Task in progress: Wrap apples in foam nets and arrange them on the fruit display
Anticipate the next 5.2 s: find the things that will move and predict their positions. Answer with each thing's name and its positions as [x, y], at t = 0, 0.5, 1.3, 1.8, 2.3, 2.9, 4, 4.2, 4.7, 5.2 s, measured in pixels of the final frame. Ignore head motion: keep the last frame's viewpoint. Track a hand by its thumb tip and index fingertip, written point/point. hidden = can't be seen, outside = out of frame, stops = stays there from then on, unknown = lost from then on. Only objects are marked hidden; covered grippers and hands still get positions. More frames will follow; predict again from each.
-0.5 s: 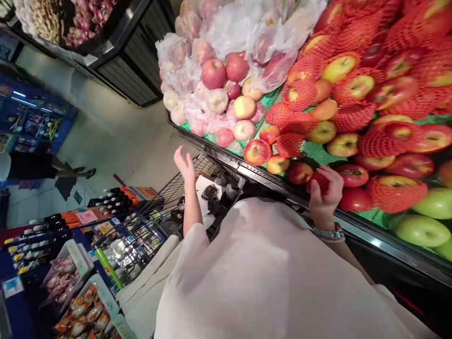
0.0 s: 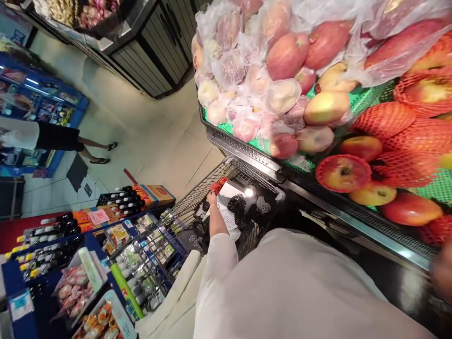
red foam net: hidden [214, 185] [429, 249] outside [410, 228] [442, 234] outside outside outside outside

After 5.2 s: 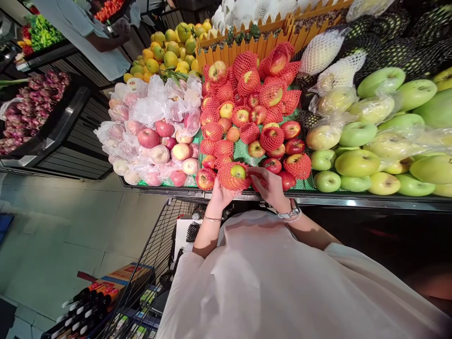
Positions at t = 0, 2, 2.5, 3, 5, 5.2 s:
red foam net: [232, 177] hidden hidden [255, 167] hidden hidden
yellow-red apple: [235, 175] hidden hidden [254, 167] hidden hidden

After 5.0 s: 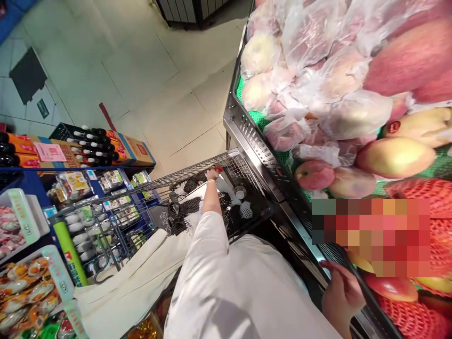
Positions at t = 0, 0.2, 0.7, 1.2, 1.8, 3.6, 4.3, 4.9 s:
red foam net: [218, 170] [216, 169] [392, 320] outside outside outside outside outside
left hand: [222, 168]/[218, 166] [214, 172]/[215, 166] [351, 290]/[367, 294] [400, 327]/[421, 338] outside outside outside outside
right hand: [334, 268]/[331, 263] [336, 272]/[329, 267] outside/[414, 330] outside outside outside outside outside

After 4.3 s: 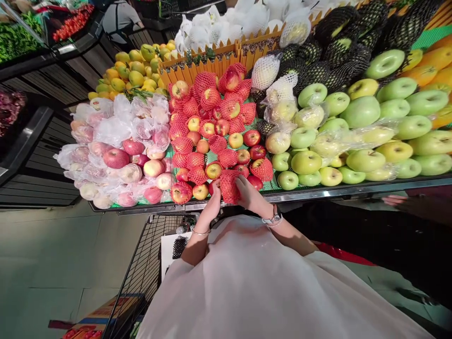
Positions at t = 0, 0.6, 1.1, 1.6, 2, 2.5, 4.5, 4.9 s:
red foam net: [230, 186] [224, 191] [224, 193] [228, 190] [222, 195] [224, 188] hidden [217, 204]
yellow-red apple: [227, 186] [223, 191] [222, 194] [228, 190] [222, 194] [225, 188] hidden hidden
left hand: [219, 183]/[223, 178] [207, 183]/[222, 184] [206, 186]/[222, 184] [213, 186]/[220, 183] stops
right hand: [235, 197]/[229, 187] [230, 197]/[227, 182] [242, 187]/[235, 185] [241, 185]/[228, 179] [232, 188]/[233, 188] [235, 199]/[228, 175] [223, 204]/[211, 201] [220, 202]/[206, 198]

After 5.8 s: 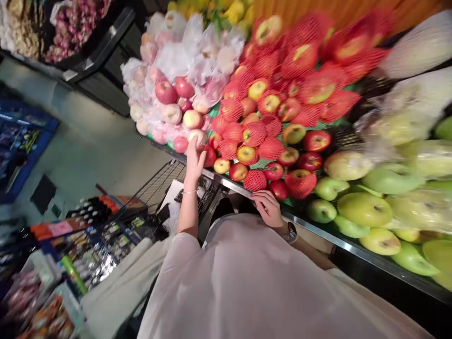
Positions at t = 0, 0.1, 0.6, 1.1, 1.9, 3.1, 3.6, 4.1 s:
wire shopping cart: [155, 217] [155, 217] [144, 241] [155, 265] [187, 280] [209, 262] stops
white foam net: hidden hidden hidden hidden hidden hidden [307, 273] outside
left hand: [205, 152]/[198, 136] [183, 177]/[180, 169] [194, 223]/[196, 218] [197, 237]/[191, 230] [225, 264]/[218, 251] [242, 303]/[244, 298] [306, 288]/[289, 257] outside
right hand: [256, 202]/[247, 200] [249, 208]/[241, 208] [239, 236]/[238, 235] [269, 276]/[266, 272] [307, 290]/[301, 289] unknown

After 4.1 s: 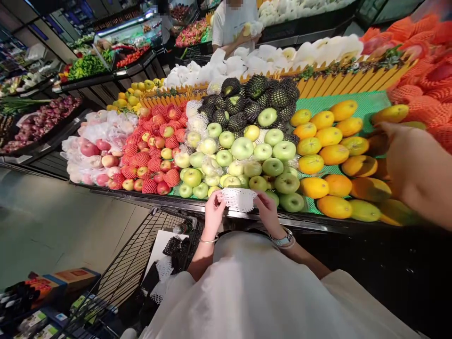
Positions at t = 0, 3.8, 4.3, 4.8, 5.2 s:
white foam net: [239, 200] [222, 183] [248, 185] [231, 189] [223, 186]
green apple: hidden [225, 185] [246, 187] [231, 189] [223, 186]
left hand: [224, 200]/[223, 197] [204, 175]/[220, 173] [215, 183]/[221, 184] [232, 194]/[229, 177] [225, 187]/[219, 174]
right hand: [252, 197]/[247, 196] [235, 189]/[235, 184] [324, 146]/[322, 155] unknown

